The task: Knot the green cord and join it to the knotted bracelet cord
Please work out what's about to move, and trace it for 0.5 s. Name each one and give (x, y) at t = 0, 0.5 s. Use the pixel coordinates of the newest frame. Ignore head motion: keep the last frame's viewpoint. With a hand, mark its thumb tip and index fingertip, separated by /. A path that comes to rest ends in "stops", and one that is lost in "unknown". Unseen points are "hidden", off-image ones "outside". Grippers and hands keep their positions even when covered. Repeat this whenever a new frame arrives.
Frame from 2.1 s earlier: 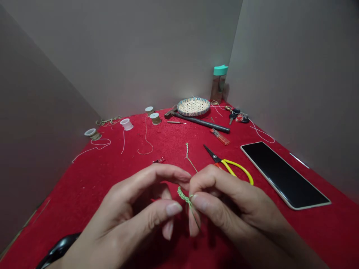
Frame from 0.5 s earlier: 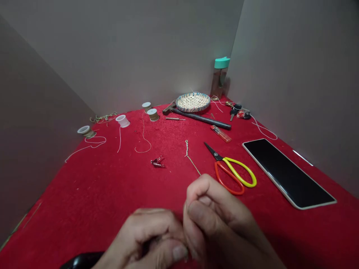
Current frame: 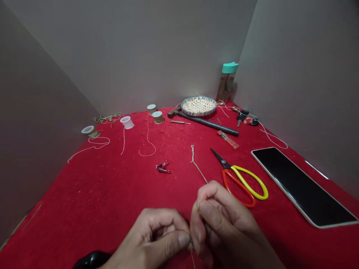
short green knotted cord: (190, 247) (180, 220)
left hand: (192, 233)/(187, 255) (185, 212)/(176, 234)
right hand: (196, 192)/(199, 212) (195, 175)/(191, 185)

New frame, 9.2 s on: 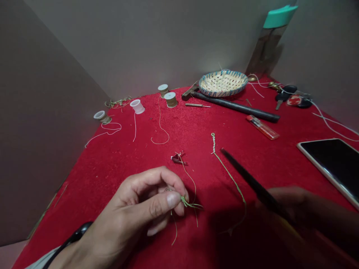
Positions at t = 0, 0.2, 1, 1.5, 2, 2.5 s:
short green knotted cord: (183, 200) (172, 195) hidden hidden (180, 235) (190, 224)
left hand: (185, 191)/(188, 200) (175, 186)/(175, 198) unknown

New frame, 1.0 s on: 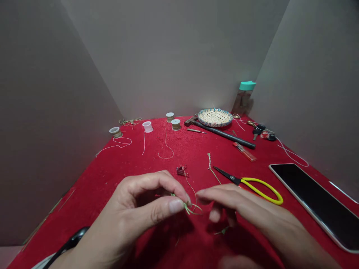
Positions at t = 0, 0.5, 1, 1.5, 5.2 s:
short green knotted cord: (186, 205) (191, 201) (195, 198) (200, 195) (198, 211)
left hand: (189, 202)/(188, 213) (200, 170)/(201, 166) (189, 185)/(188, 184) (189, 188)/(191, 185) (165, 243)/(167, 201)
right hand: (213, 224)/(203, 197) (200, 208)/(204, 231) (194, 210)/(197, 210) (203, 198)/(206, 206) (196, 214)/(205, 216)

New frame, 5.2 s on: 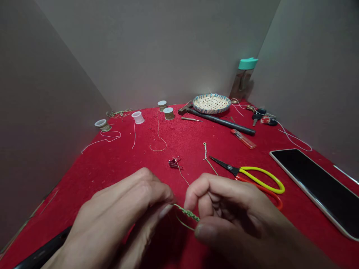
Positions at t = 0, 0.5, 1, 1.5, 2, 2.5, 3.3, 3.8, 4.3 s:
short green knotted cord: (190, 214) (193, 212) (199, 204) (214, 187) (196, 200) (193, 200) (188, 209) stops
right hand: (184, 224)/(196, 224) (174, 214)/(182, 215) (195, 208)/(212, 229) (209, 183)/(222, 208) (193, 219)/(193, 215) (193, 196)/(200, 203) (196, 200)/(195, 199) (191, 201)/(188, 208) (191, 202)/(191, 212)

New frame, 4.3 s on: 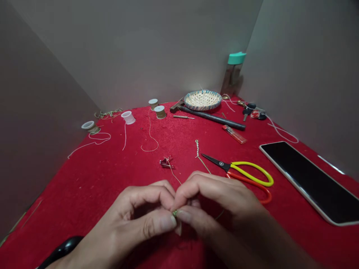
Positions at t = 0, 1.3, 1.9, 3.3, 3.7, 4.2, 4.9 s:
short green knotted cord: (175, 214) (150, 163) (177, 169) (167, 189) (173, 192) (176, 199) (177, 204)
long knotted bracelet cord: (207, 169) (213, 185) (191, 159) (187, 209) (189, 196) (189, 197) (181, 212)
left hand: (177, 213)/(176, 220) (158, 161)/(150, 174) (182, 169)/(179, 180) (173, 191)/(169, 202) (179, 193)/(176, 202) (182, 196)/(181, 208) (187, 202)/(183, 212)
right hand: (178, 204)/(176, 216) (194, 167)/(195, 167) (202, 159)/(204, 168) (192, 199)/(192, 216) (184, 195)/(186, 202) (188, 201)/(187, 209) (180, 200)/(179, 212)

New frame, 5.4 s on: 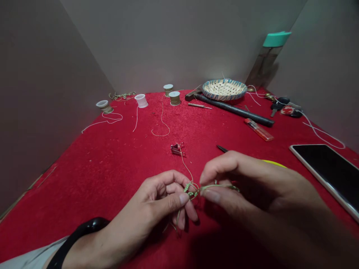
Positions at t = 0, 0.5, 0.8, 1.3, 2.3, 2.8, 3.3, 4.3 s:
short green knotted cord: (187, 188) (189, 193) (189, 192) (187, 193) (189, 193) (185, 193) (177, 191) (175, 189)
long knotted bracelet cord: (205, 188) (192, 202) (194, 200) (195, 191) (190, 203) (204, 196) (191, 201) (191, 193)
left hand: (197, 192)/(194, 200) (197, 194)/(196, 203) (196, 190)/(199, 201) (204, 200)/(190, 205) (197, 194)/(195, 201) (197, 193)/(189, 200) (181, 192)/(187, 204) (186, 186)/(184, 194)
right hand: (204, 188)/(204, 203) (183, 188)/(187, 193) (200, 187)/(194, 202) (202, 188)/(193, 198) (203, 190)/(197, 208) (195, 196)/(188, 206) (189, 181)/(181, 188) (183, 185)/(189, 187)

